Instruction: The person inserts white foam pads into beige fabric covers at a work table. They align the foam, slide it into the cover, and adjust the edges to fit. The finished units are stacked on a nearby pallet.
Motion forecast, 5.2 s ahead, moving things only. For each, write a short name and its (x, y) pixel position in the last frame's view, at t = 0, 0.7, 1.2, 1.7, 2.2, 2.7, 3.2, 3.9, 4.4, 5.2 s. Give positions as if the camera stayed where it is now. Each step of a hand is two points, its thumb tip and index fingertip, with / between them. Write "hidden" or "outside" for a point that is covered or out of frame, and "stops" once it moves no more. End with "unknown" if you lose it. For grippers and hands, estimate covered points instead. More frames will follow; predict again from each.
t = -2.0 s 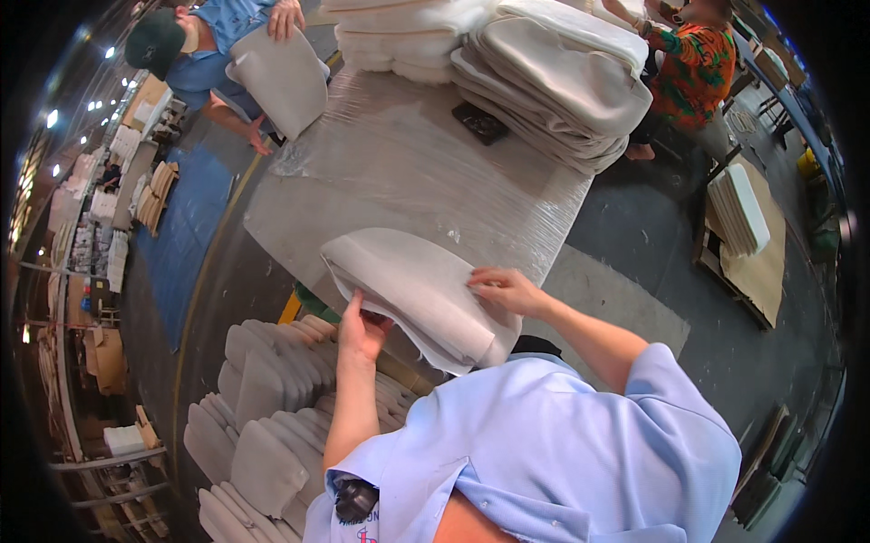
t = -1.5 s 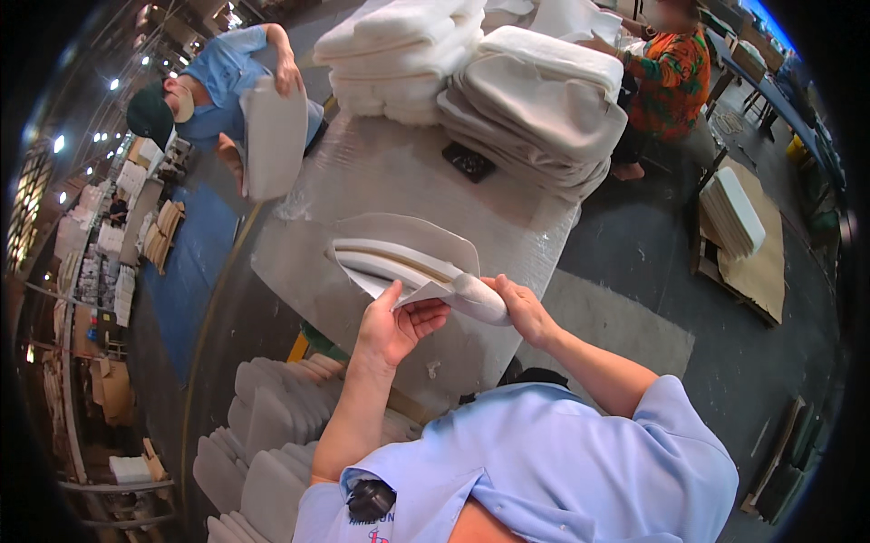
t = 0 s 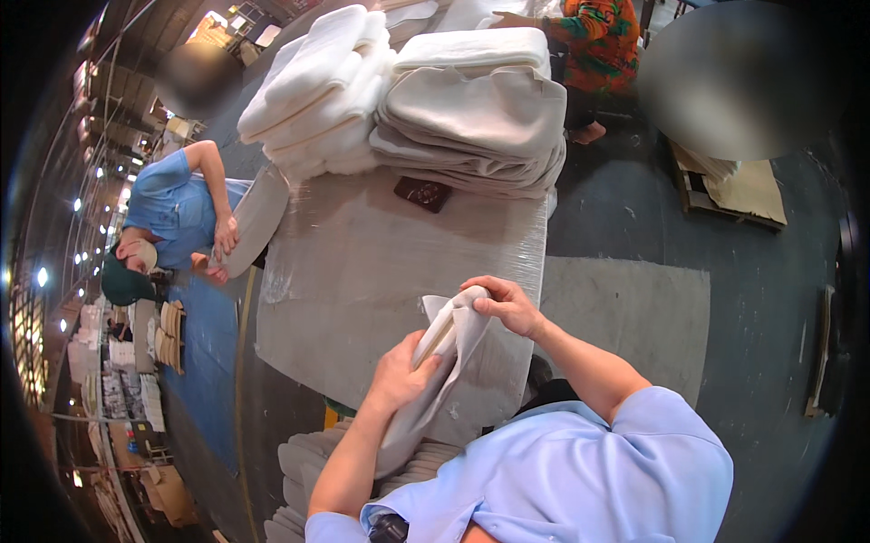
foam pad in beige fabric cover: (438, 364) (471, 360) (465, 354) (464, 355) (470, 349) (452, 350) (470, 362) (466, 363) (468, 375) (475, 400)
left hand: (441, 358)/(426, 332) (465, 295)/(465, 284) (460, 296)/(460, 300) (460, 300)/(459, 303) (459, 294)/(469, 289) (434, 291)/(466, 285) (455, 304)/(483, 295) (435, 302)/(463, 297) (457, 340)/(475, 344) (416, 464)/(424, 461)
right hand: (472, 303)/(461, 289) (496, 243)/(466, 255) (462, 250)/(449, 252) (476, 287)/(467, 286) (504, 248)/(474, 248) (481, 246)/(462, 234) (504, 258)/(480, 258) (505, 250)/(474, 255) (510, 259)/(484, 272) (501, 276)/(487, 297)

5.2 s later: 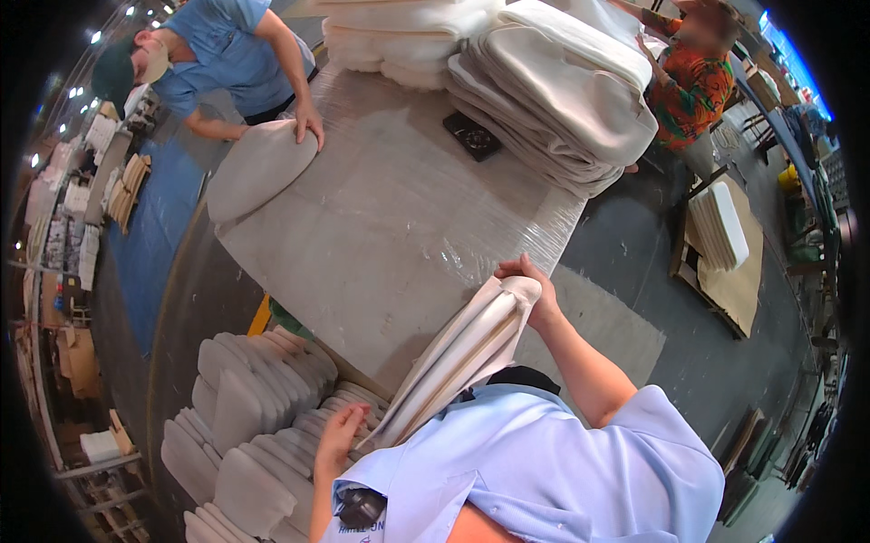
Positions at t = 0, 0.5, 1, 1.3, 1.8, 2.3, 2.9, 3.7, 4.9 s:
foam pad in beige fabric cover: (451, 361) (459, 362) (392, 325) (416, 338) (438, 361) (447, 364) (451, 367) (447, 355) (391, 298)
left hand: (363, 408)/(370, 407) (376, 415)/(382, 401) (264, 375)/(275, 354) (301, 372)/(316, 373) (347, 402)/(355, 400) (395, 374)/(379, 356) (413, 311)/(406, 315) (361, 364)/(355, 359) (360, 359)/(379, 348)
right hand: (526, 251)/(500, 264) (528, 256)/(504, 267) (497, 273)/(486, 226) (501, 306)/(491, 263) (476, 287)/(473, 271) (443, 299)/(435, 297) (427, 292)/(425, 290) (477, 258)/(481, 235) (454, 324)/(409, 261)

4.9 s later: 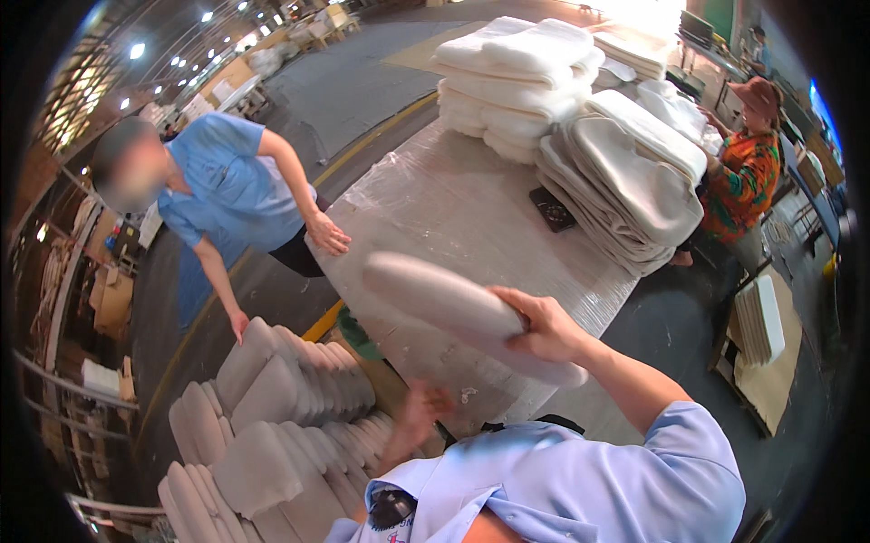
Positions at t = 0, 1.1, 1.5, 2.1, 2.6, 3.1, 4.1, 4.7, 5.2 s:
foam pad in beige fabric cover: (469, 315) (505, 386) (495, 384) (500, 392) (496, 386) (480, 362) (315, 522) (299, 518) (300, 525)
left hand: (416, 376)/(433, 373) (469, 371)/(462, 369) (457, 370)/(445, 372) (454, 369)/(448, 369) (421, 403)/(437, 399) (395, 397)/(419, 389) (397, 521)/(363, 503) outside outside
right hand: (514, 347)/(491, 288) (510, 346)/(504, 324) (506, 347)/(505, 340) (495, 345)/(491, 333) (530, 346)/(527, 339) (569, 335)/(547, 303) (272, 539)/(231, 536) (303, 479)/(300, 466) (327, 505)/(329, 492)

